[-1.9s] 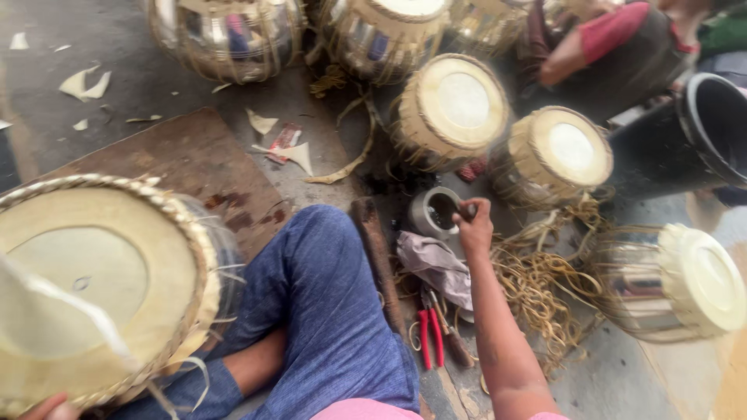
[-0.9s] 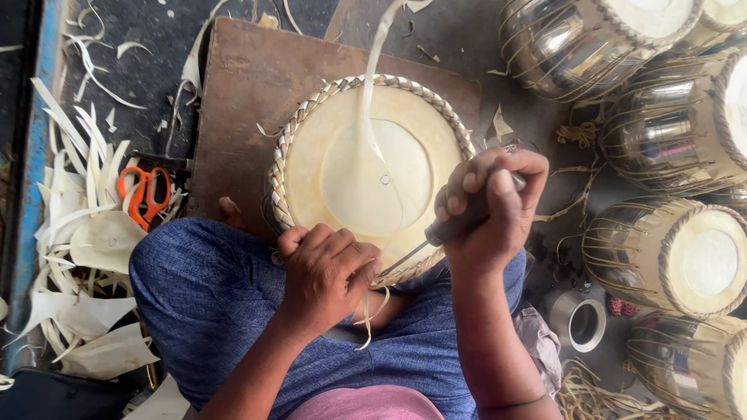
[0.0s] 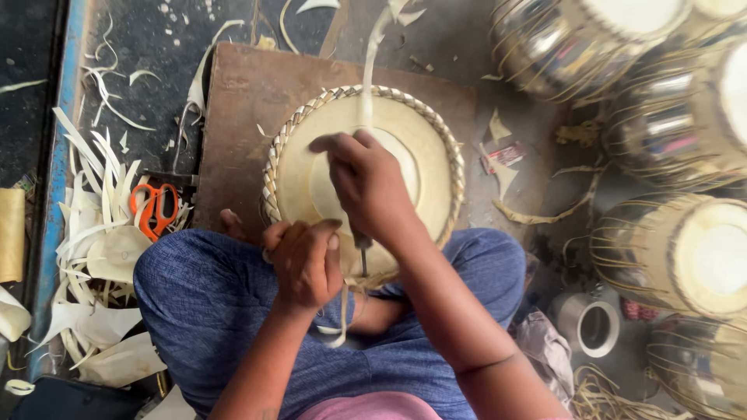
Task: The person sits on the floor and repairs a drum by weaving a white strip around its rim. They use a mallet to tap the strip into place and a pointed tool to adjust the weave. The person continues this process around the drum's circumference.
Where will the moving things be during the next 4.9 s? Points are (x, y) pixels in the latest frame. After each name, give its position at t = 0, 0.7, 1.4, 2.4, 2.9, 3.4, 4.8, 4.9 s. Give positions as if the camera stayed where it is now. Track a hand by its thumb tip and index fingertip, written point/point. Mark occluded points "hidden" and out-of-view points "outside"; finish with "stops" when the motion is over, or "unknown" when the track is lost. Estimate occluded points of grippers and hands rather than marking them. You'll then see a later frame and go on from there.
wooden-handled awl: (356, 216) (374, 233) stops
drum with braided rim: (364, 187) (371, 198) (381, 228) stops
thin hide strip: (372, 316) (372, 316) (372, 316) (372, 316) (372, 316) (372, 316) (372, 316) (364, 330)
left hand: (338, 236)/(341, 222) (345, 294)/(336, 300) outside (708, 414)/(696, 394) outside outside (358, 345)/(348, 350) (354, 331)/(344, 332)
right hand: (334, 165)/(312, 153) (367, 308)/(376, 308) (447, 332)/(442, 308) outside outside outside (411, 359)/(406, 348) (381, 348)/(370, 340)

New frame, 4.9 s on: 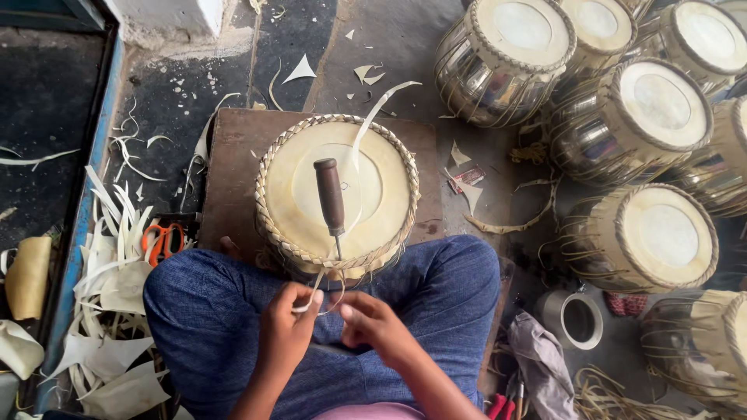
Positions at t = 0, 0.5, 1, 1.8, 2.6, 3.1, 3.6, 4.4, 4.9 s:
wooden-handled awl: (330, 202) (330, 202) (330, 202) (330, 202) (330, 202) (330, 202) (330, 202) (334, 185) (377, 207)
thin hide strip: (335, 303) (338, 316) (337, 291) (361, 273) (354, 274) (350, 270) (353, 266) hidden hidden
left hand: (322, 296)/(315, 301) (333, 293)/(333, 295) (342, 292)/(343, 288) (332, 286)/(335, 280) (338, 286)/(341, 285) (339, 283)/(343, 279) (337, 280)/(334, 275) (350, 276)/(352, 262) (341, 277)/(349, 268)
right hand: (348, 309)/(340, 307) (350, 327)/(344, 335) (347, 299)/(343, 287) (369, 278)/(370, 273) (355, 284)/(350, 271) (353, 272)/(358, 269) (358, 271)/(363, 270) (317, 197)/(333, 152) (397, 234)/(380, 209)

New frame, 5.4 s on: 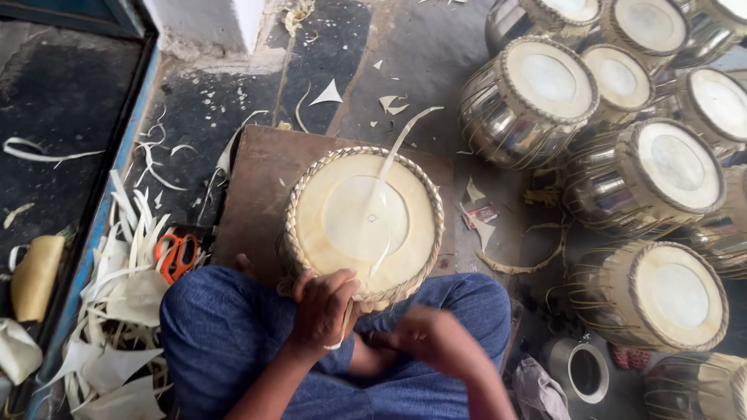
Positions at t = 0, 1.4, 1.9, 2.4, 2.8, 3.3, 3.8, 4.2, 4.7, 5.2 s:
wooden-handled awl: (383, 339) (408, 348) (444, 306) (438, 248) (413, 265) (423, 306) (409, 346) (408, 344) (407, 346) (402, 349)
drum with braided rim: (363, 226) (365, 231) (352, 222) (349, 212) (344, 211) (342, 209) (344, 215) (348, 215) (355, 220) (352, 227)
long white hide strip: (383, 173) (383, 173) (383, 173) (383, 173) (383, 173) (383, 173) (383, 173) (383, 173) (383, 173) (431, 152)
left hand: (367, 301)/(356, 281) (365, 351)/(375, 299) (362, 306)/(350, 284) (368, 299)/(356, 284) (370, 300)/(356, 287) (374, 302)/(361, 288) (380, 304)/(367, 289) (376, 299)/(366, 287) (380, 302)/(368, 290) (394, 221)/(385, 219)
right hand: (396, 339)/(397, 334) (456, 276)/(448, 285) (429, 330)/(435, 287) (454, 247)/(466, 225) (419, 292)/(440, 267) (441, 335)/(422, 306) (420, 372)/(420, 333) (412, 360)/(415, 320) (412, 355)/(397, 326) (407, 354)/(400, 326)

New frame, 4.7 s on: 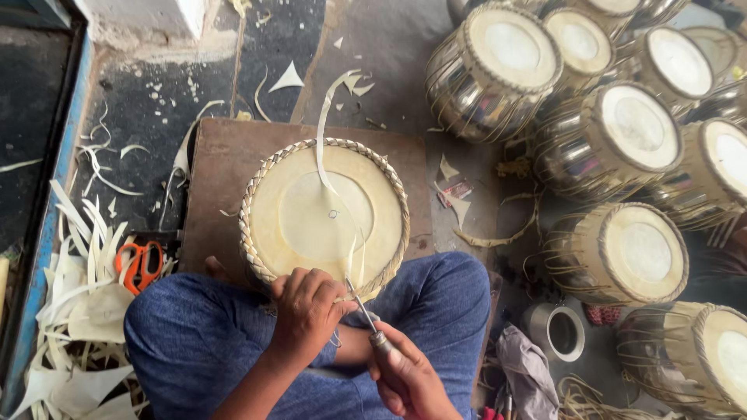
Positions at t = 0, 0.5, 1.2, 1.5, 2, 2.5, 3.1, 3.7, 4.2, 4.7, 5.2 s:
wooden-handled awl: (383, 349) (376, 353) (387, 382) (387, 382) (387, 382) (387, 382) (371, 370) (373, 374) (438, 374) (361, 310) (361, 310)
long white hide strip: (320, 157) (402, 149) (391, 329) (403, 278) (419, 284) (389, 278) (360, 229) (364, 225) (351, 233) (345, 256) (386, 340)
left hand: (355, 304)/(342, 293) (367, 221)/(357, 220) (344, 255)/(351, 247) (348, 287)/(332, 268) (390, 343)/(386, 325) (382, 336)/(370, 338) (325, 279)/(317, 283) (340, 284)/(333, 284) (339, 286)/(336, 276) (328, 278)/(322, 276) (332, 278)/(325, 268)
right hand: (390, 355)/(375, 327) (385, 355)/(377, 327) (408, 353)/(401, 358) (410, 325)/(400, 326) (389, 348)/(385, 339) (388, 339)/(387, 345) (363, 359)/(358, 326) (363, 354)/(349, 330) (443, 382)/(426, 363) (362, 302)/(368, 309) (445, 396)/(454, 392)

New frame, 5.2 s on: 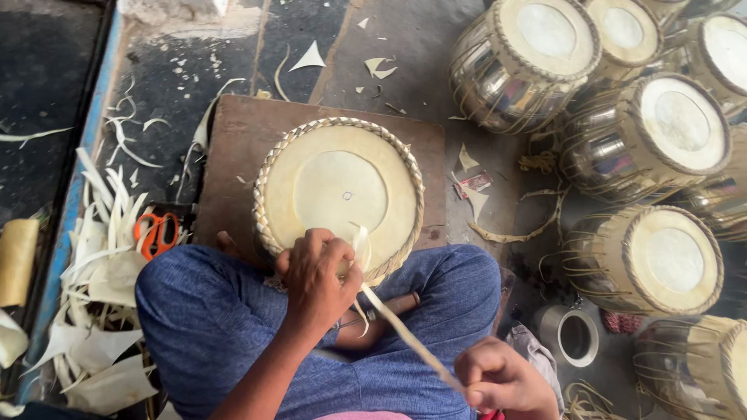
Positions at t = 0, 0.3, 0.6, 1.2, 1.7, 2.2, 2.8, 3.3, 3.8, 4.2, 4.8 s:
wooden-handled awl: (391, 308) (391, 308) (391, 308) (391, 308) (391, 308) (391, 308) (391, 308) (399, 310) (404, 311) (447, 251) (380, 204)
long white hide strip: (409, 336) (373, 309) (384, 307) (381, 314) (390, 330) (407, 352) (387, 325) (409, 326) (417, 342) (395, 324) (418, 351)
left hand: (355, 266)/(349, 256) (354, 269)/(351, 261) (357, 271)/(351, 265) (354, 272)/(348, 247) (348, 291)/(349, 263) (350, 292)/(348, 272) (350, 291)/(348, 279) (351, 291)/(347, 279) (355, 290)/(350, 273) (357, 283)/(348, 274) (362, 280)/(352, 268)
right hand: (466, 396)/(476, 392) (393, 273)/(396, 264) (394, 260)/(398, 262) (411, 340)/(409, 353) (367, 296)/(369, 306) (358, 296)/(365, 310) (362, 297)/(382, 312) (386, 288)/(383, 302) (407, 321)/(398, 302) (492, 255)/(493, 232) (430, 216)/(446, 198)

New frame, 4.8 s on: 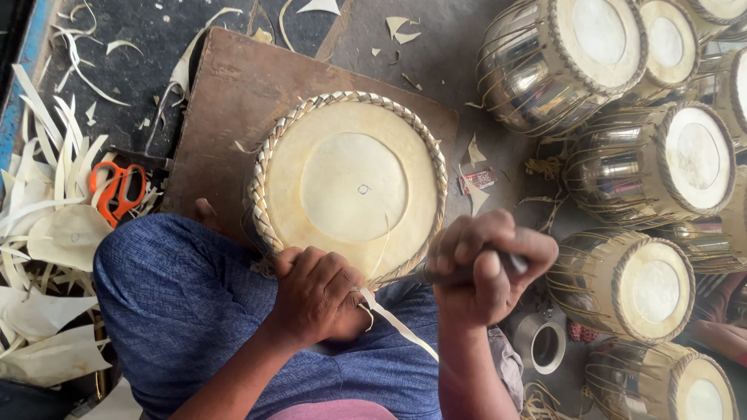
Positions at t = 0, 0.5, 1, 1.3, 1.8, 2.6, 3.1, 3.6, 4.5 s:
wooden-handled awl: (467, 271) (462, 325) (418, 353) (406, 351) (397, 375) (385, 377) (385, 377) (371, 355) (367, 354)
drum with braided rim: (349, 190) (348, 196) (344, 188) (343, 191) (348, 209) (345, 200) stops
thin hide strip: (383, 245) (383, 245) (383, 245) (383, 245) (383, 245) (409, 289) (388, 282) (366, 277) (364, 283)
left hand: (367, 293)/(358, 278) (364, 292)/(357, 281) (362, 289)/(359, 278) (365, 289)/(361, 277) (366, 301)/(362, 287) (391, 281)/(397, 278) (393, 287)/(391, 276) (359, 278)/(353, 271) (361, 275)/(355, 275)
right hand: (482, 261)/(501, 241) (470, 336)/(473, 305) (413, 374)/(416, 327) (400, 371)/(411, 322) (395, 369)/(385, 321) (430, 305)/(414, 294) (398, 291)/(400, 282) (352, 355)/(356, 320) (349, 353)/(354, 321)

